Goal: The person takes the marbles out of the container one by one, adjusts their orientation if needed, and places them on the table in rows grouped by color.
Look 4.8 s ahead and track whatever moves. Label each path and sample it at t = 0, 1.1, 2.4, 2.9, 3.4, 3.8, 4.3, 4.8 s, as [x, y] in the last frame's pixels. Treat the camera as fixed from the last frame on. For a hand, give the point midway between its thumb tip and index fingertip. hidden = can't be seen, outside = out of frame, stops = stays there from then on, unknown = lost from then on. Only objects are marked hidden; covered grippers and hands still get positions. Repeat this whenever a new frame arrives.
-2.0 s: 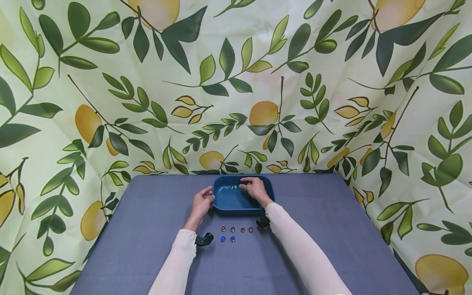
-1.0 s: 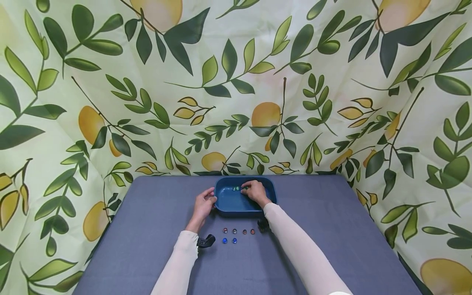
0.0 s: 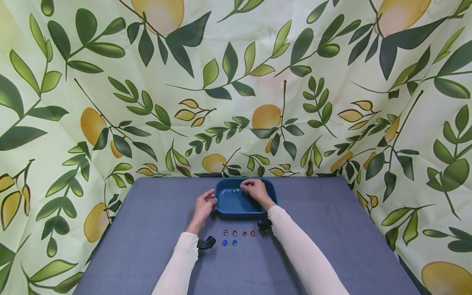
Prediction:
blue marble: [243, 188] [247, 203] [246, 237] [245, 240] stops
right hand: [243, 187] [249, 205] [249, 242] [248, 244] [248, 246] [250, 244] [257, 219] [258, 209]

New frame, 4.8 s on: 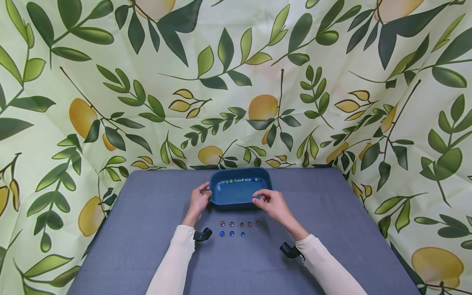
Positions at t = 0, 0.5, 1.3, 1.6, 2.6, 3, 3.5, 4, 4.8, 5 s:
blue marble: hidden hidden hidden [218, 195] [222, 197] [223, 198] [230, 185] [240, 184] [254, 203] [255, 210]
right hand: [255, 201] [253, 192] [234, 187] [228, 189] [224, 206] [224, 199] [231, 188] [241, 187] [256, 206] [257, 213]

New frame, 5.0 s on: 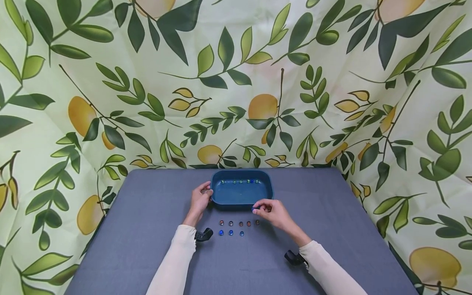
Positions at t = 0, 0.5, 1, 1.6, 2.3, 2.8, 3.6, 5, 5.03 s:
blue marble: [254, 209] [253, 223] [250, 229] [250, 232] stops
left hand: [212, 188] [212, 187] [212, 187] [212, 187] [212, 187] [212, 187] [212, 187] [231, 177] [232, 177]
right hand: [256, 212] [254, 227] [251, 233] [252, 235] [258, 217] [274, 189] [276, 182] stops

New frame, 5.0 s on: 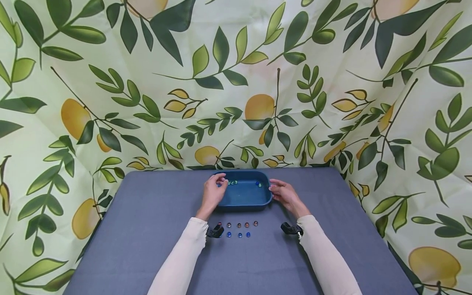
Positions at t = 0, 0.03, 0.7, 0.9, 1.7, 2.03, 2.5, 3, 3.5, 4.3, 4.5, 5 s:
left hand: [228, 178] [229, 178] [247, 179] [252, 180] [257, 184] [259, 184] [260, 186] [262, 189] [265, 191] [264, 182] [262, 180] [256, 185]

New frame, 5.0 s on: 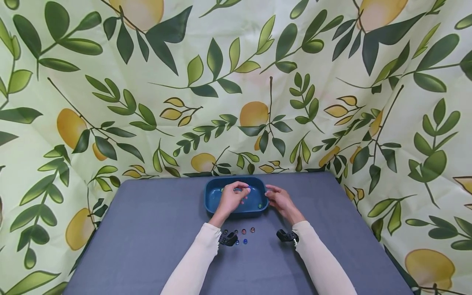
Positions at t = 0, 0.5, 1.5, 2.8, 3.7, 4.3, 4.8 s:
blue marble: [249, 188] [245, 199] [245, 222] [253, 235] stops
left hand: [252, 190] [248, 201] [248, 225] [257, 239] [257, 240] [251, 228] [227, 201]

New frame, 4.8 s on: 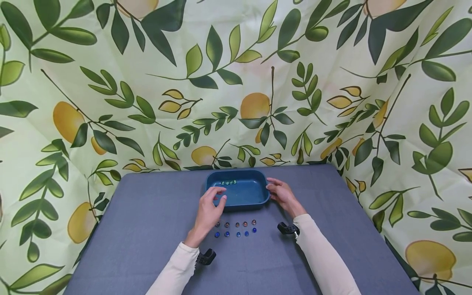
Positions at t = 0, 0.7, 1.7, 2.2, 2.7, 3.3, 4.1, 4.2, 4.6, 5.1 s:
left hand: [228, 195] [204, 187] [207, 190] stops
right hand: [269, 184] [269, 184] [272, 183] [266, 170] [246, 171] [236, 177] [232, 183] stops

